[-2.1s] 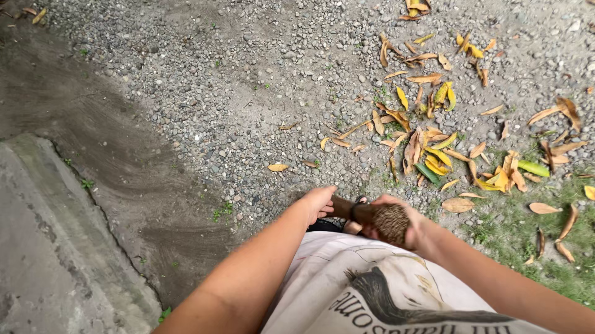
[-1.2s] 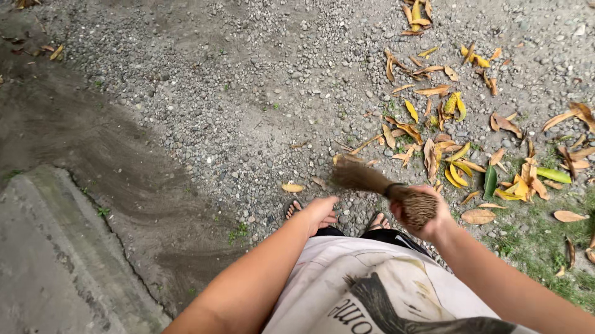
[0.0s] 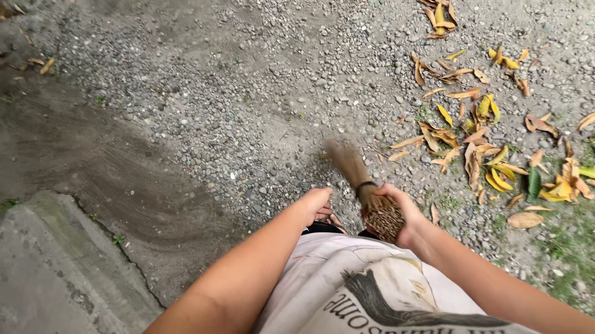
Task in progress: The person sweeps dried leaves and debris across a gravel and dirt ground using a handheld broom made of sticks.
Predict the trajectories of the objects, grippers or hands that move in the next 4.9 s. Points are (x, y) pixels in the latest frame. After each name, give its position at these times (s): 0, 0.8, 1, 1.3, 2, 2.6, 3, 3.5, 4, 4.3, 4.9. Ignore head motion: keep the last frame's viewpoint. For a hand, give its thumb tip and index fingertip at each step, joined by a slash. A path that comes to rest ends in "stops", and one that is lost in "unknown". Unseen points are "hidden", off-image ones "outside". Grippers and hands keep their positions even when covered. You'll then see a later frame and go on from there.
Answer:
stick broom: (365, 188) (445, 198) (495, 235) outside outside (390, 140) (463, 111) (498, 102) (579, 97) outside (589, 127)
left hand: (331, 190)/(332, 196) (368, 192)/(364, 199) (413, 197)/(406, 206) (458, 205)/(450, 212) (428, 186)/(424, 195) (368, 133)/(360, 146) (378, 123)/(374, 134) (405, 106)/(395, 122) (491, 113)/(477, 127) (501, 113)/(483, 124) (509, 123)/(496, 136)
right hand: (378, 190)/(368, 200) (470, 206)/(445, 210) (537, 233)/(510, 241) outside/(584, 244) outside/(588, 169) (399, 132)/(391, 143) (449, 117)/(436, 126) (523, 98)/(499, 112) outside/(575, 115) outside outside

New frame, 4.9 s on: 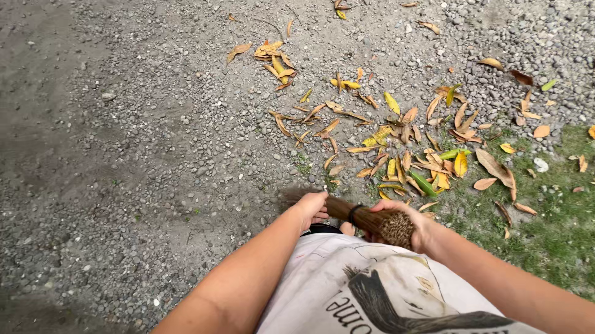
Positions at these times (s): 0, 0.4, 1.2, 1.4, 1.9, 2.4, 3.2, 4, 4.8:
stick broom: (353, 213) (390, 176) (341, 141) (270, 152) (349, 103) (255, 128) (264, 95) (307, 62) (297, 50)
left hand: (325, 195)/(327, 202) (315, 197)/(319, 198) (297, 170)/(302, 178) (278, 159)/(284, 168) (250, 156)/(257, 162) (240, 143)/(246, 150) (262, 119)/(268, 127) (303, 86)/(309, 97) (296, 71)/(302, 83)
right hand: (378, 206)/(368, 221) (384, 186)/(378, 192) (342, 148)/(337, 159) (286, 145)/(280, 161) (337, 108)/(338, 117) (270, 118)/(266, 132) (275, 85)/(271, 101) (321, 50)/(317, 68) (304, 40)/(301, 56)

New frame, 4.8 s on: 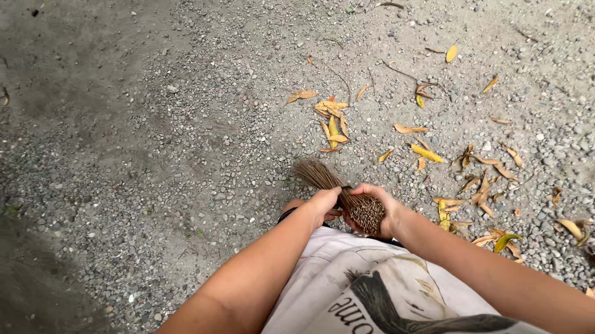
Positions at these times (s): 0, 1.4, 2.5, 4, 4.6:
stick broom: (343, 196) (373, 126) (340, 105) (351, 55) (341, 55)
left hand: (339, 190)/(342, 198) (271, 133)/(272, 143) (312, 110)/(312, 121) (315, 86)/(315, 97) (265, 59)/(267, 73)
right hand: (354, 191)/(345, 202) (362, 121)/(357, 126) (353, 107)/(342, 116) (355, 55)/(344, 63) (344, 47)/(339, 56)

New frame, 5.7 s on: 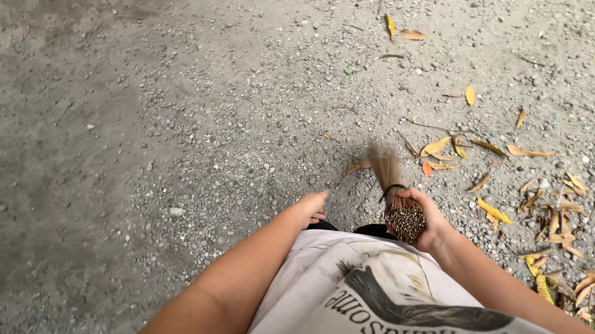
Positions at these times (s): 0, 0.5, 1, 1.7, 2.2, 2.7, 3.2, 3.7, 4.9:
stick broom: (394, 191) (453, 176) (493, 180) (542, 159) (480, 114) (400, 97) (387, 71) (467, 51) outside
left hand: (326, 193)/(323, 198) (359, 178)/(354, 185) (435, 164)/(426, 173) (444, 146)/(436, 156) (400, 132)/(397, 142) (329, 108)/(328, 125) (348, 98)/(345, 115) (362, 73)/(357, 90) (367, 26)/(363, 49)
right hand: (404, 194)/(391, 203) (459, 180)/(445, 185) (521, 175)/(504, 183) (572, 150)/(542, 161) (480, 109)/(465, 119) (420, 91)/(408, 101) (400, 66)/(387, 78) (477, 43)/(468, 54) outside

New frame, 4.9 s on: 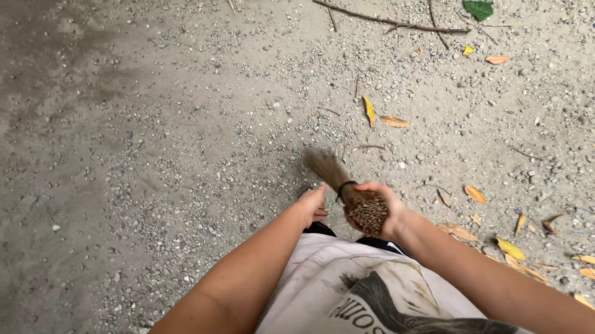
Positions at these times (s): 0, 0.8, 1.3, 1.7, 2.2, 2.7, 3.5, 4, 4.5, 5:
stick broom: (346, 189) (312, 136) (413, 136) (319, 81) (461, 76) (415, 35) (454, 2) outside outside outside
narrow yellow leaf: (369, 110) (369, 110) (369, 110) (369, 110) (484, 91) (529, 80) stops
left hand: (323, 184)/(323, 196) (297, 135)/(298, 148) (295, 124)/(294, 135) (303, 104)/(300, 117) (347, 74)/(343, 90) (394, 51)/(388, 69) (422, 19)/(410, 37) outside/(403, 12) outside/(383, 2) outside/(402, 6)
right hand: (360, 185)/(350, 195) (327, 134)/(319, 142) (429, 132)/(415, 137) (336, 76)/(323, 85) (479, 69)/(461, 78) (437, 28)/(420, 38) (475, 1)/(459, 5) outside outside outside

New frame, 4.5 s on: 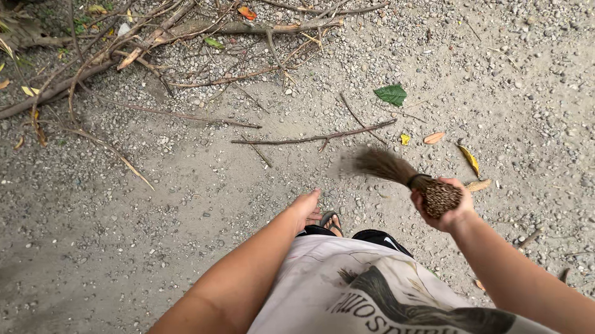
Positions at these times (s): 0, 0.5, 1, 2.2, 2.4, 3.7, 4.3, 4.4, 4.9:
stick broom: (414, 181) (394, 208) (483, 168) (479, 61) (511, 56) (461, 13) outside outside outside
broad green leaf: (390, 95) (390, 95) (390, 95) (392, 91) (410, 99) (503, 86) stops
narrow yellow leaf: (470, 160) (470, 160) (468, 152) (479, 151) (479, 151) (479, 151) hidden hidden hidden
left hand: (317, 190)/(318, 199) (337, 182)/(338, 193) (333, 170)/(336, 182) (407, 92)/(409, 103) (407, 89)/(407, 102) (395, 41)/(393, 56) (378, 16)/(377, 34) (386, 8)/(385, 27) outside/(444, 2)
right hand: (441, 180)/(419, 184) (422, 205)/(399, 211) (489, 160)/(473, 161) (512, 45)/(479, 52) (518, 35)/(501, 40) outside/(465, 17) outside outside outside

